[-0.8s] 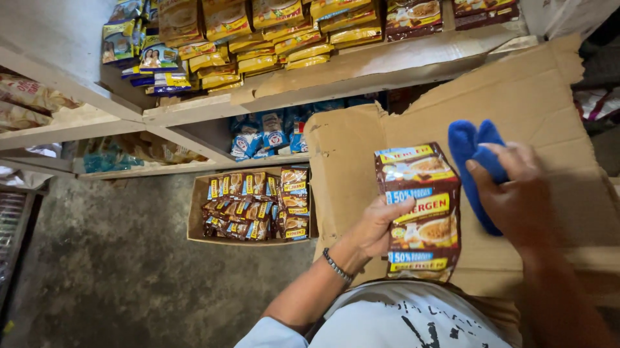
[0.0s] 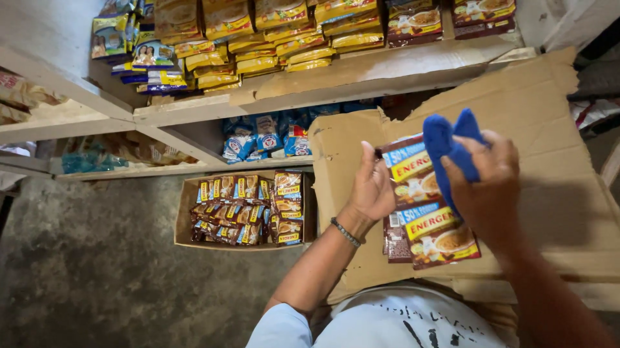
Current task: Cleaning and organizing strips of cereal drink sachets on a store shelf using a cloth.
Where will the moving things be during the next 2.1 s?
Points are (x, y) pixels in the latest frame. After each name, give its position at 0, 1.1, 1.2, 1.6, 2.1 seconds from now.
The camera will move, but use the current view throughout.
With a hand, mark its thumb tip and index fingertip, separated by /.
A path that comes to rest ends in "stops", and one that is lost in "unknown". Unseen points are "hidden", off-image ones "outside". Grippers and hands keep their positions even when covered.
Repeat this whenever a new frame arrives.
strip of brown Energen sachets: (426, 205) (411, 206) (405, 211) (410, 210) (418, 209)
blue cloth: (450, 150) (420, 127) (406, 136) (380, 176) (437, 120)
left hand: (365, 142)/(418, 148) (356, 151)/(409, 151) (352, 151)/(406, 152) (352, 154)/(399, 155) (355, 154)/(407, 155)
right hand: (447, 160)/(458, 139) (411, 140)/(420, 126) (401, 149)/(409, 135) (386, 192)/(384, 178) (436, 134)/(442, 114)

